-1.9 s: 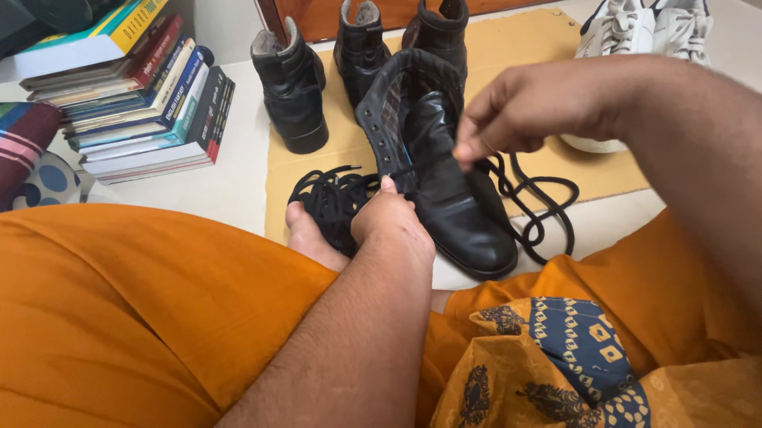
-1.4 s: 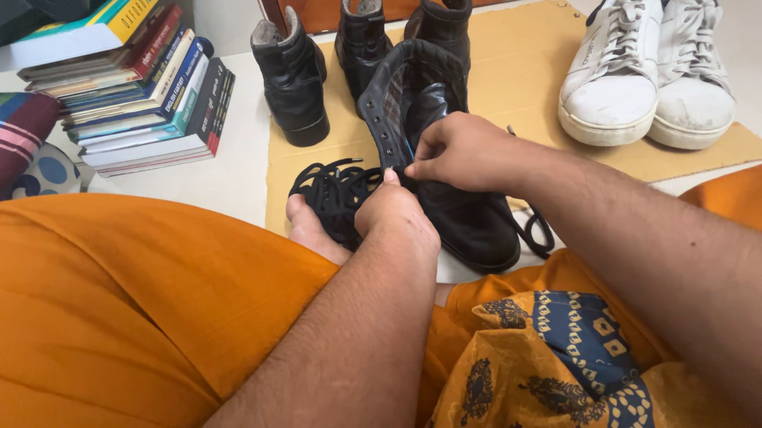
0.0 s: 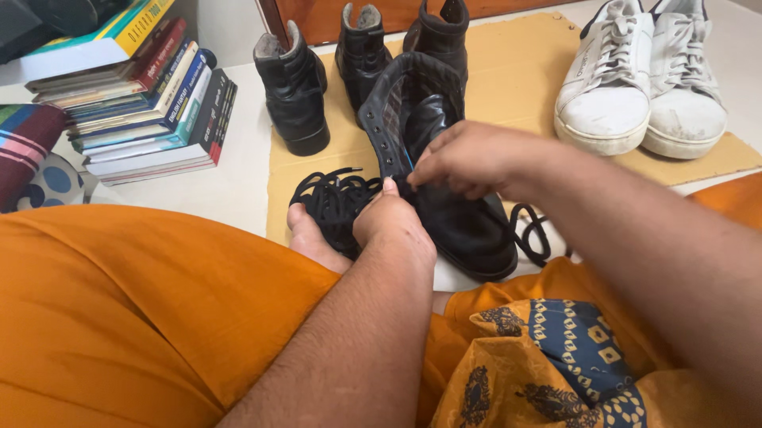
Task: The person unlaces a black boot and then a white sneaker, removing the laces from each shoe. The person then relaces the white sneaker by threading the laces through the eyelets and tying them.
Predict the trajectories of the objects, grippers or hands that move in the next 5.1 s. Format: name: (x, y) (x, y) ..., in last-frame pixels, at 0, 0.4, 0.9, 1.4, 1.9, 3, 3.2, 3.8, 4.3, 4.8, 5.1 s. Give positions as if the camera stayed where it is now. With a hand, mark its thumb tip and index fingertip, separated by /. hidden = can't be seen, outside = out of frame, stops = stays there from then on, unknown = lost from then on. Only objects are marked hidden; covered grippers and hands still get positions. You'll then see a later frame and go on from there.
black leather boot: (438, 184) (435, 176) (441, 186) (436, 180) (440, 180) (461, 166) (452, 168) (428, 181) stops
black boot lace: (530, 228) (532, 218) (532, 234) (532, 222) (535, 221) (544, 209) (542, 207) (513, 214) (506, 207) (498, 196) (498, 203)
left hand: (385, 180)/(398, 191) (388, 183)/(399, 191) (390, 181)/(400, 185) (386, 181)/(398, 186) (388, 179)/(399, 187) (415, 135)/(418, 121) (403, 132)/(403, 131) (405, 123)/(397, 133) stops
right hand: (415, 179)/(417, 182) (452, 203)/(468, 196) (414, 182)/(421, 188) (425, 174)/(462, 185) (427, 176)/(437, 186) (490, 151)/(479, 145) (475, 141)/(466, 137) (441, 134)/(436, 129) (449, 101)/(450, 99) (502, 111)/(499, 106) (433, 147)/(437, 134)

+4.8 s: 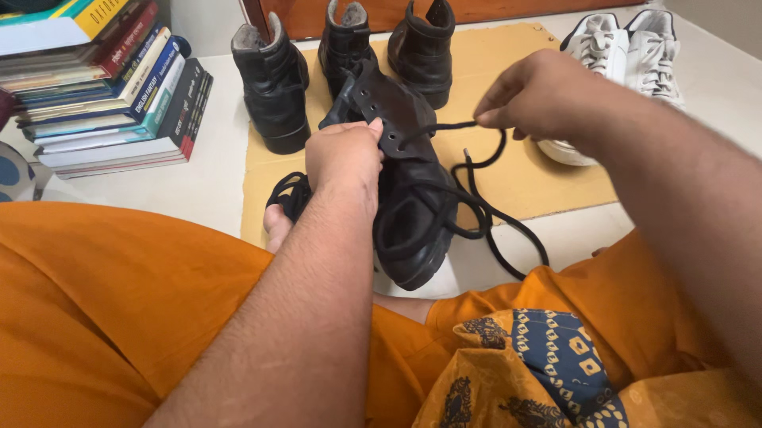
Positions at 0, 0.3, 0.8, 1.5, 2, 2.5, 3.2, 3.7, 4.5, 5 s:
black boot lace: (476, 202) (477, 209) (470, 189) (475, 199) (466, 189) (476, 204) (477, 201) (476, 205) (474, 198) (474, 197)
right hand: (483, 118)/(480, 112) (414, 151)/(418, 137) (441, 57)/(446, 57) (417, 146)/(421, 131) (467, 58)/(471, 58) (417, 151)/(414, 138) (472, 90)/(475, 88) (411, 147)/(414, 136) (440, 114)/(441, 99) (425, 106)/(432, 104)

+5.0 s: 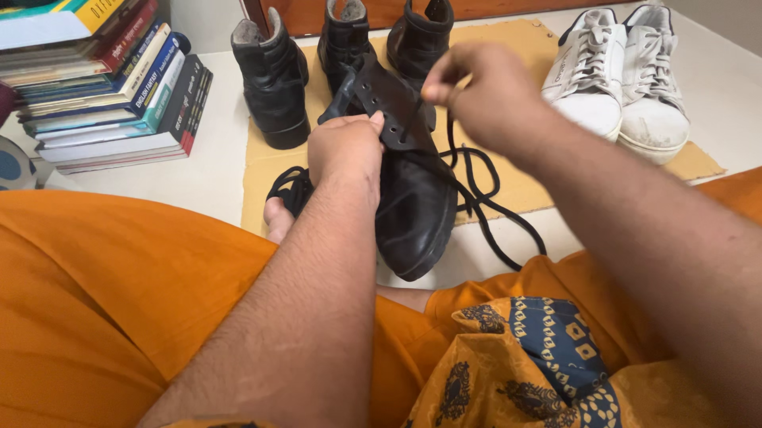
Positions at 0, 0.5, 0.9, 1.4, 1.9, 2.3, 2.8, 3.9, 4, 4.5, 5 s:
black leather boot: (405, 170) (408, 171) (406, 169) (408, 165) (408, 171) (405, 174) (405, 174) (403, 173) (401, 172) (402, 164) (439, 98)
black boot lace: (474, 190) (474, 189) (473, 192) (483, 183) (484, 199) (478, 209) (479, 201) (477, 194) (476, 194) (470, 160) (470, 160)
left hand: (381, 116)/(379, 122) (386, 115)/(380, 121) (383, 115)/(380, 121) (383, 115)/(378, 120) (383, 113)/(381, 120) (380, 116)/(374, 120) (380, 117)/(376, 124) (376, 114)/(371, 122) (376, 118)/(373, 126) (395, 107)/(392, 111) (443, 62)/(432, 53)
right hand: (425, 98)/(432, 96) (437, 129)/(435, 110) (414, 117)/(416, 115) (468, 96)/(470, 85) (419, 122)/(423, 124) (437, 62)/(439, 65) (478, 63)/(474, 67) (486, 90)/(494, 90) (498, 122)/(501, 115) (473, 125)/(468, 126) outside

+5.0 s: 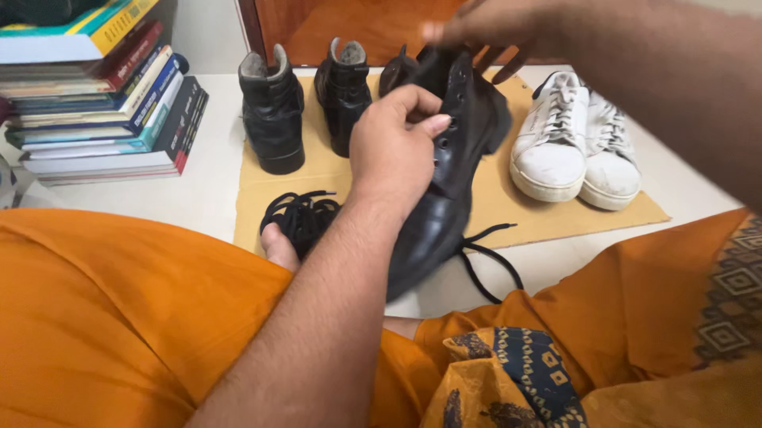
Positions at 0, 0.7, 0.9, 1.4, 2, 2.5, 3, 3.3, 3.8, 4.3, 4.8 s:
black leather boot: (446, 169) (490, 155) (514, 148) (562, 123) (545, 65) (570, 57) (475, 100) stops
black boot lace: (476, 250) (476, 250) (476, 250) (476, 250) (476, 250) (476, 250) (438, 241) (406, 255) (407, 266) (293, 182) (336, 232)
left hand: (444, 127)/(434, 118) (461, 79)/(460, 67) (452, 95)/(454, 81) (365, 109)/(359, 96) (386, 108)/(382, 105) (409, 123)/(405, 127) (307, 114)/(311, 124) (253, 88)/(265, 90) (269, 98)/(281, 106) (226, 88)/(245, 103) (278, 99)/(291, 104)
right hand: (434, 38)/(446, 56) (539, 132)/(539, 143) (600, 105)/(570, 92) (673, 110)/(650, 90) (601, 30)/(595, 41) (604, 11)/(611, 26) (419, 218)/(439, 195) (399, 279)/(405, 218) (395, 267)/(402, 253) (284, 129)/(282, 129) (373, 182)/(376, 186)

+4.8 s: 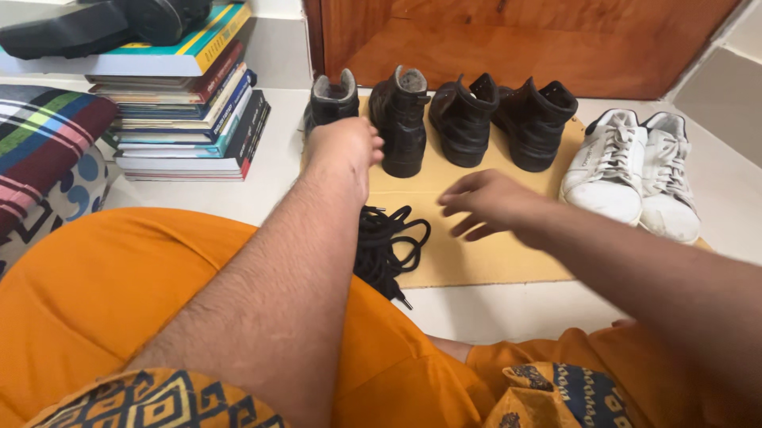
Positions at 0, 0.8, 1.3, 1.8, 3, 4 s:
white sneaker: (605, 169) (613, 174) (610, 163) (581, 180) (548, 219) (488, 242)
left hand: (361, 117)/(371, 122) (381, 167)/(392, 179) (382, 171)/(392, 178) (388, 162)/(399, 175) (376, 155)/(388, 166) (438, 165)/(436, 180)
right hand: (443, 200)/(442, 204) (611, 211)/(632, 240) (608, 188)/(606, 220) (567, 200)/(543, 232) (546, 200)/(577, 210) (487, 224)/(508, 206)

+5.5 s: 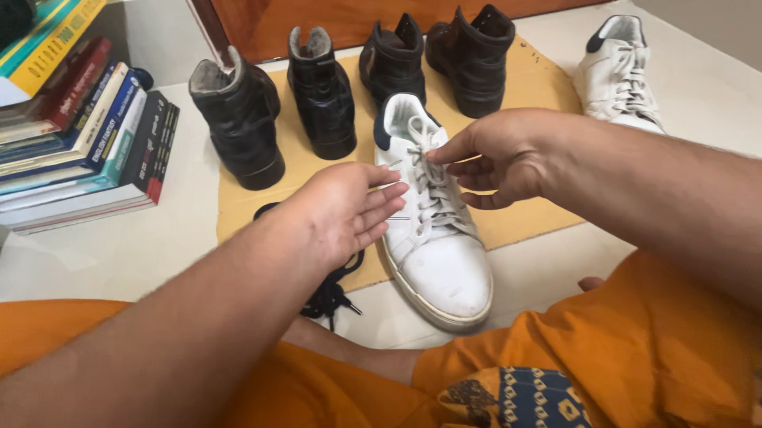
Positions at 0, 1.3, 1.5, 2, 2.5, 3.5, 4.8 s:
white sneaker lace: (432, 178) (422, 174) (421, 170) (424, 166) (417, 175) (410, 184) (431, 177)
left hand: (377, 174)/(401, 175) (392, 167)/(403, 176) (405, 175)/(416, 181) (391, 172)/(397, 174) (393, 137)/(415, 165) (402, 154)/(417, 163) (349, 140)/(359, 140)
right hand: (432, 156)/(440, 158) (443, 128)/(436, 129) (435, 142)/(422, 130) (446, 109)/(446, 106) (427, 100)/(420, 100) (424, 136)/(413, 148) (437, 158)/(434, 144)

